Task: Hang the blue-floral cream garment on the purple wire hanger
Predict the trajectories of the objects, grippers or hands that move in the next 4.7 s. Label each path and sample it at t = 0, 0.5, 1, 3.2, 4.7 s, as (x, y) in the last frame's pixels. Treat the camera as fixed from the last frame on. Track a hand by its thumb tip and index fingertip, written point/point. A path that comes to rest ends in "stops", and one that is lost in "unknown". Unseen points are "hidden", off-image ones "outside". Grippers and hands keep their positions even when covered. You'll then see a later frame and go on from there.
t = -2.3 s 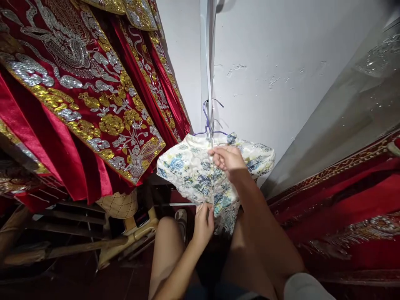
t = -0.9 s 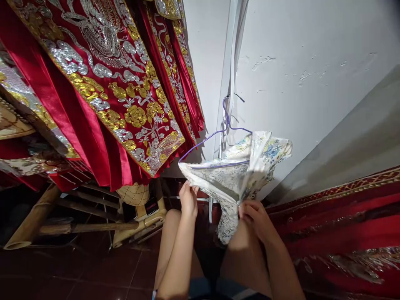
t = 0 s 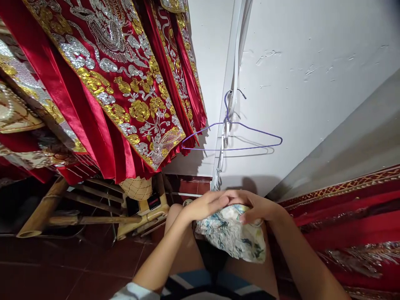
blue-floral cream garment: (233, 229) (228, 199) (220, 186) (224, 183) (220, 172)
purple wire hanger: (230, 133) (230, 133) (230, 133) (234, 124) (257, 115)
left hand: (230, 200)/(234, 206) (227, 222)/(220, 198) (196, 190)/(197, 192) unknown
right hand: (240, 222)/(228, 202) (233, 174)/(227, 167) (245, 151)/(239, 143) (286, 149)/(271, 150) (264, 158)/(278, 135)

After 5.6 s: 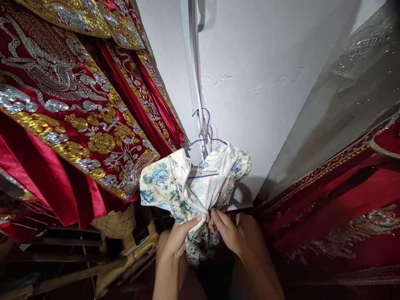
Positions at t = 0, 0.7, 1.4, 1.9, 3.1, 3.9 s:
blue-floral cream garment: (199, 193) (200, 190) (202, 185) (202, 185) (211, 181) (217, 225)
left hand: (202, 215)/(199, 204) (191, 217)/(188, 221) (212, 220)/(208, 217) (211, 220)/(212, 225) (167, 176)/(167, 174) (220, 198)/(223, 190)
right hand: (210, 212)/(210, 225) (218, 219)/(221, 228) (214, 222)/(216, 230) (211, 169)/(214, 176) (213, 198)/(215, 205) (223, 204)/(210, 206)

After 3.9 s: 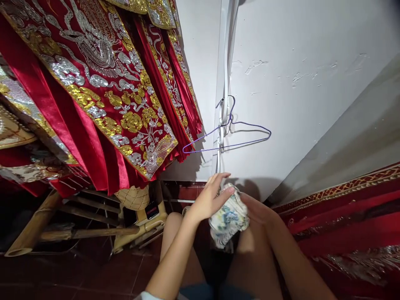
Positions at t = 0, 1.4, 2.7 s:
blue-floral cream garment: (228, 217) (219, 184) (218, 184)
left hand: (235, 192)/(238, 185) (193, 147)/(196, 143) (171, 162)/(189, 157)
right hand: (238, 198)/(223, 198) (246, 176)/(248, 181) (278, 171)/(256, 168)

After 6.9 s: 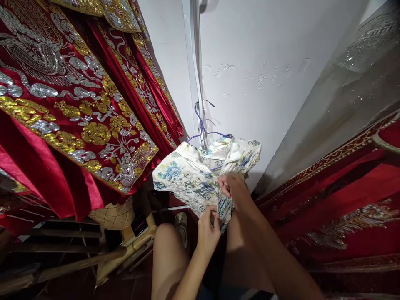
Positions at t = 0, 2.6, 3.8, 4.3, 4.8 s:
blue-floral cream garment: (205, 177) (212, 213) (211, 186) (205, 190) (200, 193)
left hand: (214, 215)/(216, 211) (196, 218)/(192, 217) (173, 157)/(181, 154) unknown
right hand: (218, 178)/(223, 190) (219, 178)/(220, 195) (245, 152)/(249, 138) unknown

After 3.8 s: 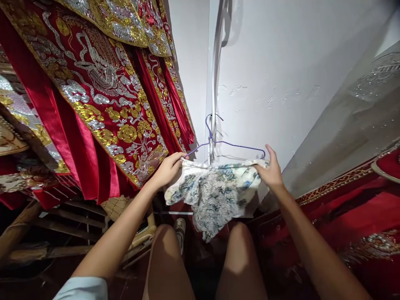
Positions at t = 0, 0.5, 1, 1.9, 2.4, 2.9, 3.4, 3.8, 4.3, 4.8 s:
blue-floral cream garment: (216, 192) (209, 194) (204, 197) (166, 238) (205, 182) (208, 190) (206, 188) (204, 187) (209, 184) (209, 185)
purple wire hanger: (214, 150) (212, 148) (210, 146) (182, 183) (218, 136) (213, 149) stops

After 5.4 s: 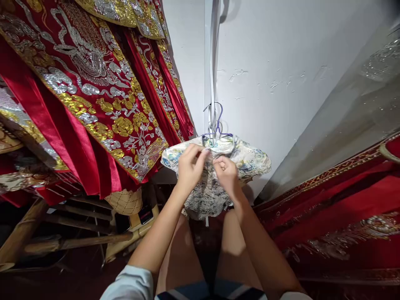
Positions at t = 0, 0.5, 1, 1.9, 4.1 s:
blue-floral cream garment: (211, 175) (220, 175) (222, 213) (209, 198) (194, 209)
purple wire hanger: (216, 135) (216, 135) (216, 135) (216, 135) (201, 139)
left hand: (205, 149)/(206, 154) (180, 167)/(179, 168) (235, 189)/(239, 191) (178, 193)/(175, 196) unknown
right hand: (213, 164)/(215, 168) (219, 193)/(220, 198) (234, 172)/(218, 189) (231, 165)/(228, 164) (259, 268)/(232, 192)

